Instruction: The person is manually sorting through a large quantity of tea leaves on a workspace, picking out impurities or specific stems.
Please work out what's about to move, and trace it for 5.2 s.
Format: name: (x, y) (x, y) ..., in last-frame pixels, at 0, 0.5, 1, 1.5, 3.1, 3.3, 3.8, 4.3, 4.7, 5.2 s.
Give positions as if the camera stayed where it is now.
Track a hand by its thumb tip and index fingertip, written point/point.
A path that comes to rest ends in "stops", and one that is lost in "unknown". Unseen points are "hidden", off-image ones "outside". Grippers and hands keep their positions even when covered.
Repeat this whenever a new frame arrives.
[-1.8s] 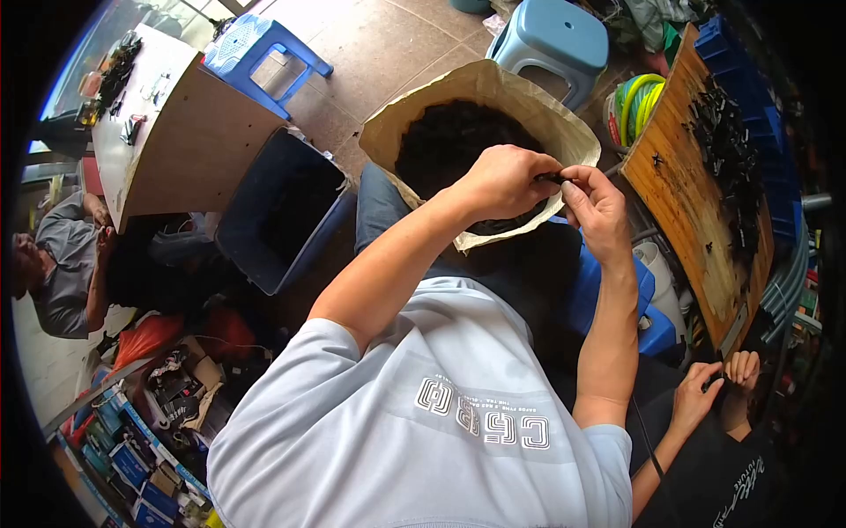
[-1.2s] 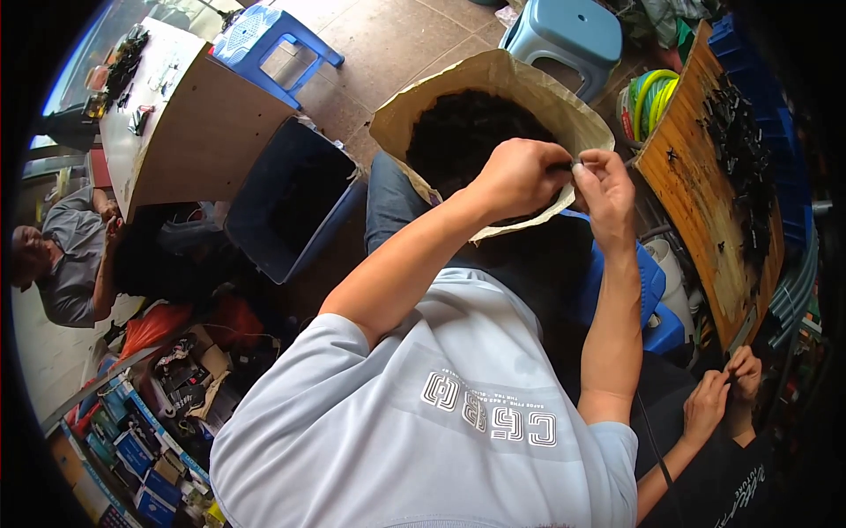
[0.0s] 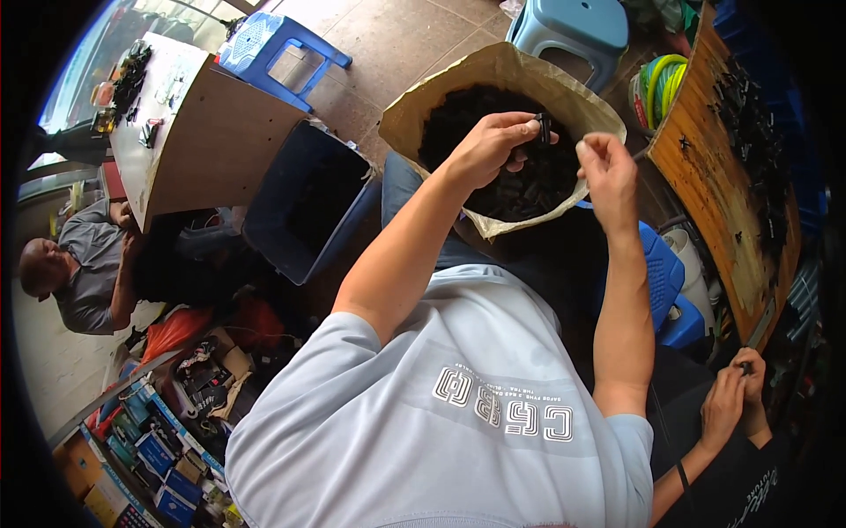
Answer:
small black plastic clip: hidden hidden hidden hidden hidden hidden hidden (662, 174) (621, 164) (583, 150)
left hand: (539, 124)/(550, 124) (545, 141)/(523, 123) (555, 183)/(552, 165) (561, 184)/(564, 175) (527, 150)/(526, 143) (537, 151)/(536, 145) (557, 153)/(558, 148) (656, 197)/(664, 162) (622, 175)/(618, 162) (586, 166)/(580, 149)
right hand: (578, 144)/(578, 139) (572, 156)/(572, 156) (559, 176)/(558, 165) (576, 177)/(573, 169) (722, 148)/(730, 147) (758, 192)/(758, 177) (735, 216)/(736, 208) (680, 184)/(687, 170) (635, 174)/(631, 159) (591, 152)/(592, 136)

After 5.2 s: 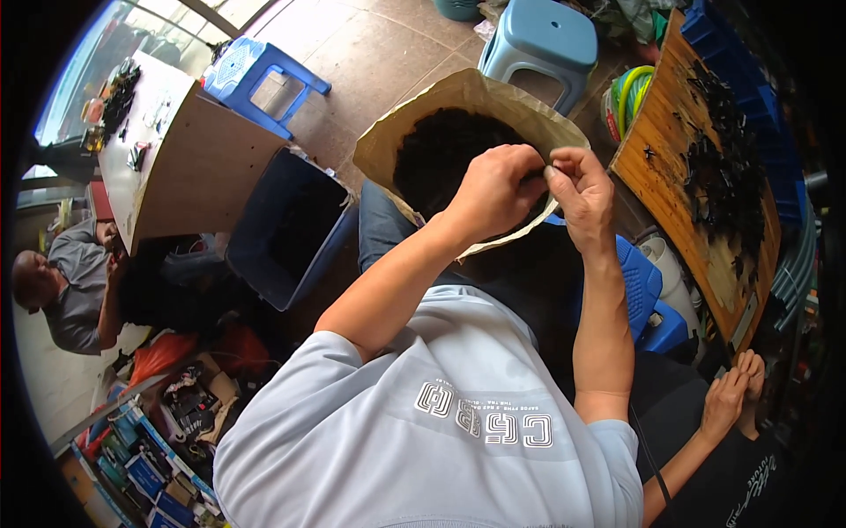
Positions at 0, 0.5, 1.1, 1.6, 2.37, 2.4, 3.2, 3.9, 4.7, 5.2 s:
small black plastic clip: (543, 170) (543, 166) (578, 191) (561, 184) hidden hidden hidden hidden hidden hidden
small black plastic clip: hidden hidden hidden (694, 213) (608, 199) (607, 200) (594, 202) (545, 188) hidden hidden
small black plastic clip: hidden hidden hidden hidden hidden hidden hidden (702, 215) (611, 185) (599, 198)
left hand: (546, 185)/(540, 169) (538, 160)/(548, 150) (577, 204)/(580, 188) (583, 184)/(580, 183) (604, 201)/(608, 195) (603, 201)/(606, 193) (596, 213)/(604, 193) (565, 171)/(567, 170) (603, 189)/(602, 185) (593, 199)/(587, 198)
right hand: (551, 171)/(552, 156) (560, 192)/(560, 186) (587, 205)/(587, 204) (694, 221)/(697, 213) (618, 207)/(617, 187) (618, 207)/(616, 188) (602, 214)/(597, 213) (707, 223)/(709, 216) (619, 192)/(613, 178) (610, 201)/(604, 190)

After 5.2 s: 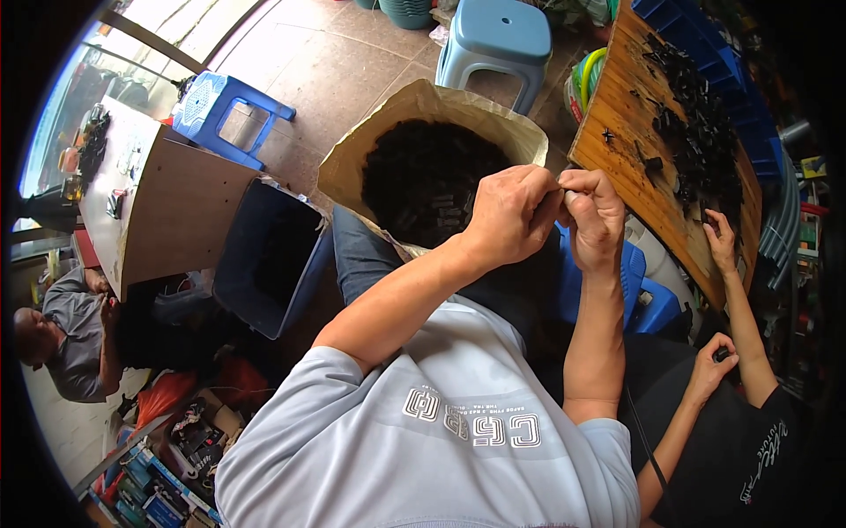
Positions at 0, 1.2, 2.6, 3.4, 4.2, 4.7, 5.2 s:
small black plastic clip: (560, 190) (492, 183) hidden hidden hidden hidden hidden
small black plastic clip: hidden (643, 161) (539, 182) (546, 185) (542, 190) hidden hidden
left hand: (555, 193)/(548, 193) (505, 150)/(505, 155) (546, 202)/(546, 176) (547, 194)/(552, 177) (536, 198)/(536, 193) (463, 154)/(475, 137) (467, 146)/(475, 156)
right hand: (573, 192)/(565, 182) (653, 173)/(652, 160) (560, 191)/(556, 168) (563, 191)/(556, 174) (544, 196)/(540, 195) (647, 180)/(650, 162) (673, 199)/(678, 180)

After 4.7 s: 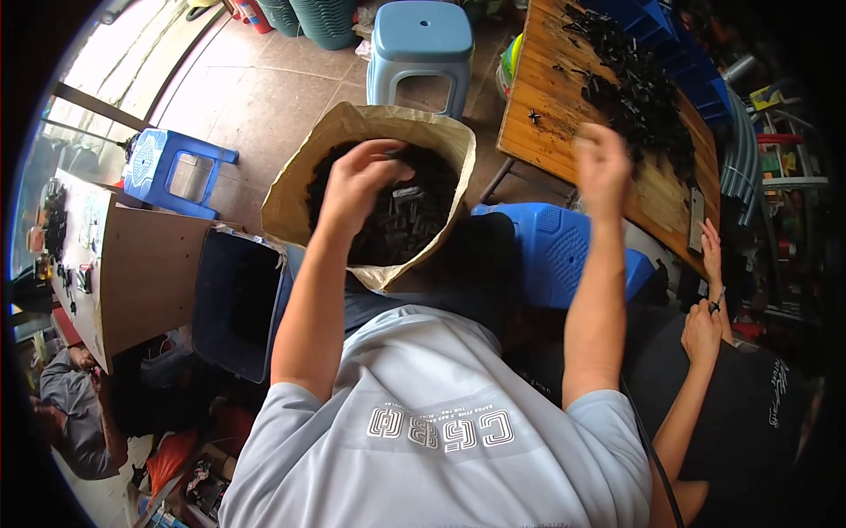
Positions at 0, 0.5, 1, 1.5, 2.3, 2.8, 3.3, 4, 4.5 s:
small black plastic clip: hidden (619, 151) (554, 177) (487, 183) (486, 185) (475, 187) (495, 190) (479, 198) (385, 194)
left hand: (392, 168)/(401, 148) (395, 159)/(405, 167) (475, 184)/(481, 158) (480, 199)/(485, 173) (482, 195)/(481, 187) (465, 180)/(468, 189) (488, 197)/(495, 193) (476, 210)/(478, 189) (394, 161)/(405, 164)
right hand: (586, 152)/(586, 133) (620, 164)/(621, 144) (577, 151)/(561, 167) (509, 159)/(492, 174) (499, 189)/(489, 178) (491, 193)/(482, 184) (502, 200)/(495, 200) (492, 205)/(488, 203) (612, 160)/(613, 157)

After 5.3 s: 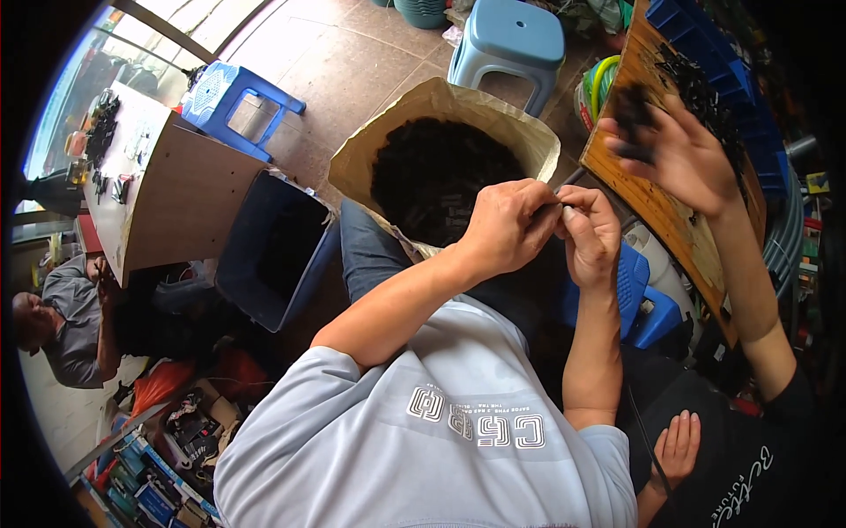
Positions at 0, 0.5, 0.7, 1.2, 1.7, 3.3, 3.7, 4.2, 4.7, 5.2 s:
small black plastic clip: (558, 203) (548, 206) (543, 209) (480, 185) hidden hidden hidden hidden hidden hidden
small black plastic clip: hidden hidden hidden (690, 186) (584, 193) (535, 184) (472, 160) hidden hidden hidden
small black plastic clip: hidden hidden hidden hidden hidden hidden hidden (672, 150) (684, 156) (527, 157)
left hand: (557, 213)/(556, 206) (544, 213)/(548, 207) (541, 221)/(542, 210) (486, 151)/(495, 161) (554, 177)/(554, 166) (533, 197)/(530, 182) (479, 156)/(489, 142) (480, 156)/(479, 158) (511, 158)/(519, 164) (523, 160)/(521, 161)
right hand: (570, 210)/(567, 200) (553, 212)/(549, 209) (558, 216)/(552, 213) (693, 190)/(696, 180) (607, 195)/(601, 187) (547, 195)/(542, 191) (669, 108)/(673, 97) (667, 148)/(674, 130) (696, 139)/(690, 119) (551, 148)/(529, 137)

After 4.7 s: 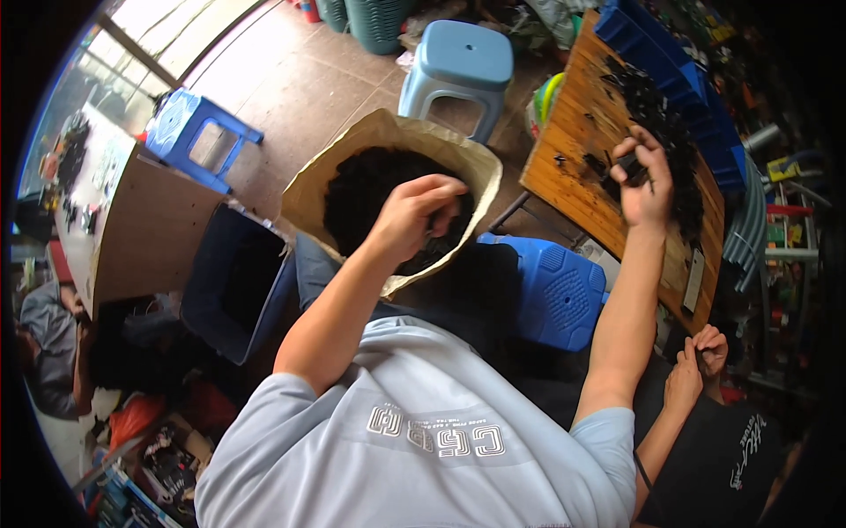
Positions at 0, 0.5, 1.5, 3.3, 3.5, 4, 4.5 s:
small black plastic clip: (631, 168) (469, 182) (480, 202) (459, 206) (435, 201) hidden hidden
left hand: (453, 184)/(462, 190) (465, 185)/(464, 186) (485, 213)/(480, 198) (463, 214)/(462, 206) (435, 186)/(442, 202) (461, 224)/(461, 198) (472, 217)/(475, 211)
right hand: (643, 149)/(636, 130) (492, 172)/(472, 162) (488, 206)/(490, 198) (473, 211)/(469, 210) (449, 225)/(447, 203) (484, 185)/(475, 197) (486, 212)/(478, 199)

